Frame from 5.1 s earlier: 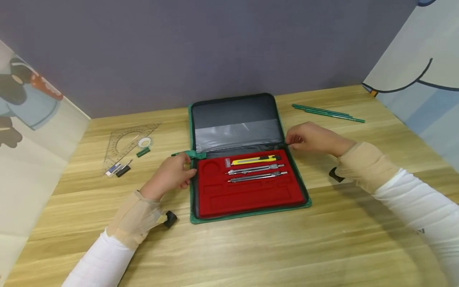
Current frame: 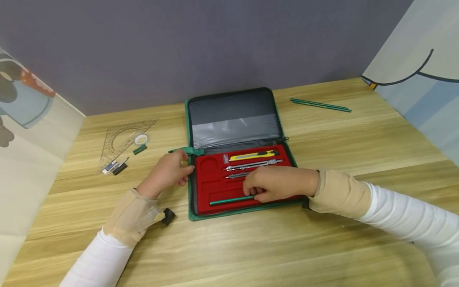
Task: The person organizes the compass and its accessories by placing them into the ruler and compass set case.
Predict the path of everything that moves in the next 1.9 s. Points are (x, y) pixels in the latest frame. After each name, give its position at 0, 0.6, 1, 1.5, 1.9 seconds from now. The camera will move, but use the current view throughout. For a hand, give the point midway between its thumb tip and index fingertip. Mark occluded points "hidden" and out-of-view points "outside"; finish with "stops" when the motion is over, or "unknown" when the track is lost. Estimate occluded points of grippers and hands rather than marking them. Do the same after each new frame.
right hand: (254, 202) (254, 203) (259, 194) (280, 160) unknown

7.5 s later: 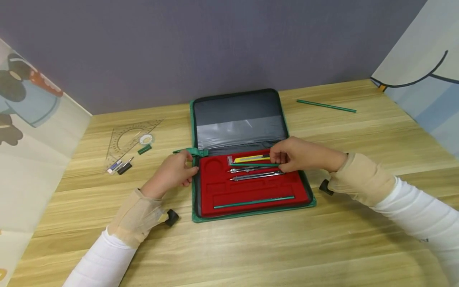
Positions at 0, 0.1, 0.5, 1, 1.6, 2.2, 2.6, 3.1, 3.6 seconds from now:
green pencil: hidden (265, 169) (257, 185) (254, 195) (253, 197) stops

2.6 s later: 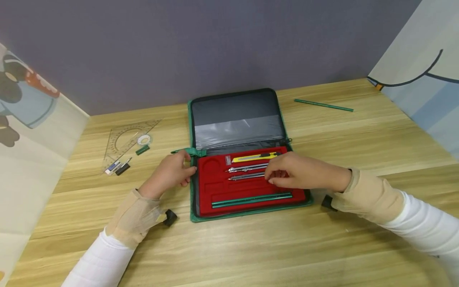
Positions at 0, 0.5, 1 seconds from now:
right hand: (271, 184) (297, 137) (320, 115)

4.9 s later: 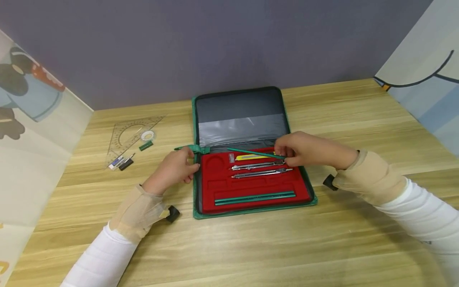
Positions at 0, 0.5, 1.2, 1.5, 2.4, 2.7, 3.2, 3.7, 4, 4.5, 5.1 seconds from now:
green pencil: (264, 155) (255, 181) (254, 191) stops
left hand: (197, 163) (198, 163) (197, 163) (197, 163) (197, 163) (197, 163) (197, 165) (197, 164) (197, 163) (201, 160) (175, 141)
right hand: (288, 159) (277, 182) (275, 192) (275, 193) (277, 176) (293, 151) (302, 157) (301, 158) (301, 159) (303, 154) (302, 153)

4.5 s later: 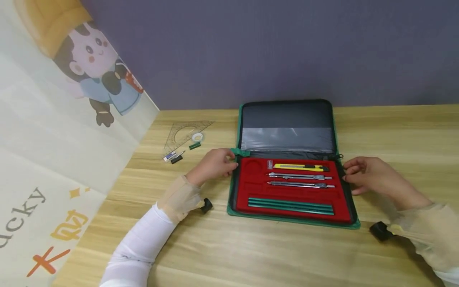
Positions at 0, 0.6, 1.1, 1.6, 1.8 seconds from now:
left hand: (238, 163) (218, 143) (204, 132) (203, 138) (202, 138)

